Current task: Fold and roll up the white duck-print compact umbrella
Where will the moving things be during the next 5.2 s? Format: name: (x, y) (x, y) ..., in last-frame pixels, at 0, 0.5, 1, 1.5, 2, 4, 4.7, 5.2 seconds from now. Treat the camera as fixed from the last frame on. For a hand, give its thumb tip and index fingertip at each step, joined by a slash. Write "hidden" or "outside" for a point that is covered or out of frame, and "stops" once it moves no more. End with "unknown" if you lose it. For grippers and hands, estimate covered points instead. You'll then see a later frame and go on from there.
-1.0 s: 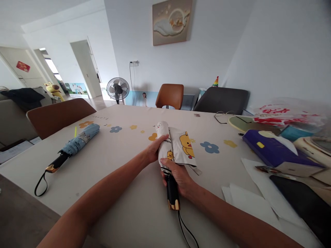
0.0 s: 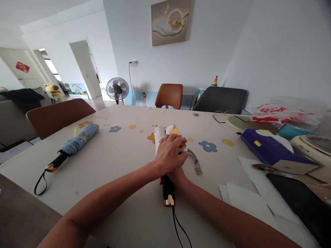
white duck-print compact umbrella: (164, 158) (167, 158) (167, 153) (167, 152) (166, 151) (155, 159) stops
left hand: (182, 152)/(189, 143) (172, 140)/(182, 140) (155, 146)/(162, 143) (151, 152)/(157, 148) (153, 151)/(159, 151) (155, 135)/(164, 137) (154, 135)/(163, 138) (155, 135)/(164, 141)
right hand: (157, 163)/(162, 160) (162, 158)/(163, 162) (161, 155)/(163, 160) (165, 149)/(163, 159) (162, 155)/(162, 161) (158, 156)/(158, 156) (169, 147)/(170, 149) (157, 163)/(155, 142)

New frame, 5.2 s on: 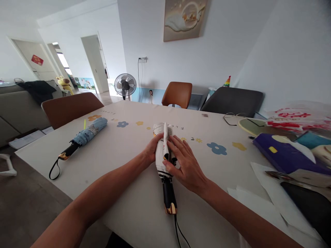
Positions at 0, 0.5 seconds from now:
white duck-print compact umbrella: (163, 158) (169, 162)
left hand: (164, 133)/(173, 139) (170, 135)/(179, 142)

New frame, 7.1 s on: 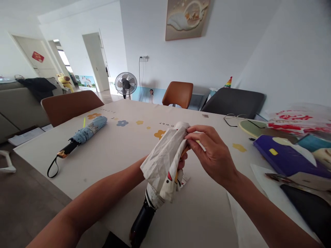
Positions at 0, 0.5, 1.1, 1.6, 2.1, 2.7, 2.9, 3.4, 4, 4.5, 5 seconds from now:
white duck-print compact umbrella: (162, 168) (160, 153) (161, 155) (169, 161) (176, 162) (170, 167) (169, 165) (175, 171) (170, 169) (174, 169) (178, 169)
left hand: (186, 145)/(183, 153) (172, 133)/(171, 139) (166, 130)/(168, 135) (167, 131)/(173, 140) (170, 126)/(181, 135) (166, 126)/(169, 134) (167, 126)/(168, 133) (166, 125)/(173, 132) (166, 124)/(167, 133) (165, 123)/(163, 129) (166, 124)/(175, 130)
right hand: (191, 140)/(186, 140) (181, 140)/(182, 149) (172, 147)/(158, 152) (164, 152)/(161, 154) (170, 156)/(169, 161) (171, 161)/(160, 166) (165, 158)/(162, 163) (168, 159)/(164, 163) (165, 160)/(161, 169) (160, 166)/(168, 155) (171, 156)/(166, 161)

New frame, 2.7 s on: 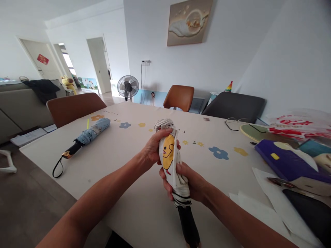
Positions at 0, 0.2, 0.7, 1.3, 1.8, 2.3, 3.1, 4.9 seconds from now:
white duck-print compact umbrella: (174, 169) (173, 168) (178, 173) (174, 171) (178, 171) (182, 172) (179, 157) (182, 163)
left hand: (170, 129)/(173, 137) (171, 129)/(172, 136) (170, 128)/(177, 135) (170, 127)/(171, 136) (169, 127)/(167, 132) (170, 127)/(178, 133) (192, 120)/(186, 123) (176, 121)/(179, 131)
right hand: (175, 164)/(164, 168) (169, 160)/(165, 165) (172, 161)/(168, 165) (170, 163)/(165, 171) (164, 168)/(171, 158) (175, 158)/(170, 163) (170, 147)/(169, 150) (172, 162)/(178, 168)

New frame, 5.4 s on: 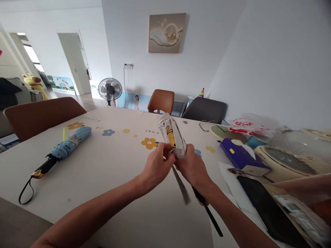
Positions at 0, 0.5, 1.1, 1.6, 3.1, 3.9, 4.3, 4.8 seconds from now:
white duck-print compact umbrella: (178, 148) (176, 168) (170, 171) (172, 166) (173, 162) (173, 164) (164, 158) (162, 154)
left hand: (173, 155)/(172, 152) (167, 160)/(161, 169) (162, 159)/(157, 166) unknown
right hand: (173, 155)/(181, 154) (166, 166)/(168, 164) (172, 154)/(164, 171) (176, 151)/(161, 171) (172, 155)/(167, 160) (174, 153)/(160, 167) (169, 152)/(155, 165) (160, 164)/(162, 167)

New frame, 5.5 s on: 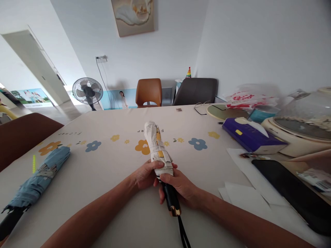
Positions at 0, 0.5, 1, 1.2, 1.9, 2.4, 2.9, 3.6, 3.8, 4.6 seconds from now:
white duck-print compact umbrella: (161, 158) (157, 155) (161, 158) (153, 149) (165, 154) (164, 160) (166, 154) (181, 146) (175, 156) (153, 161)
left hand: (164, 163)/(172, 164) (161, 159)/(163, 159) (168, 162)/(168, 162) (162, 153)/(161, 148) (171, 169)/(168, 162) (171, 166)/(168, 160) (174, 168)/(167, 152) (169, 173)/(163, 162) (166, 187)/(165, 189) (132, 170)/(133, 163)
right hand: (159, 174)/(157, 181) (172, 157)/(176, 164) (173, 157)/(172, 152) (165, 166)/(165, 162) (181, 149)/(178, 153) (179, 154)/(179, 161) (176, 162)/(171, 161) (185, 146)/(179, 144) (181, 153)/(173, 151) (164, 184)/(159, 165)

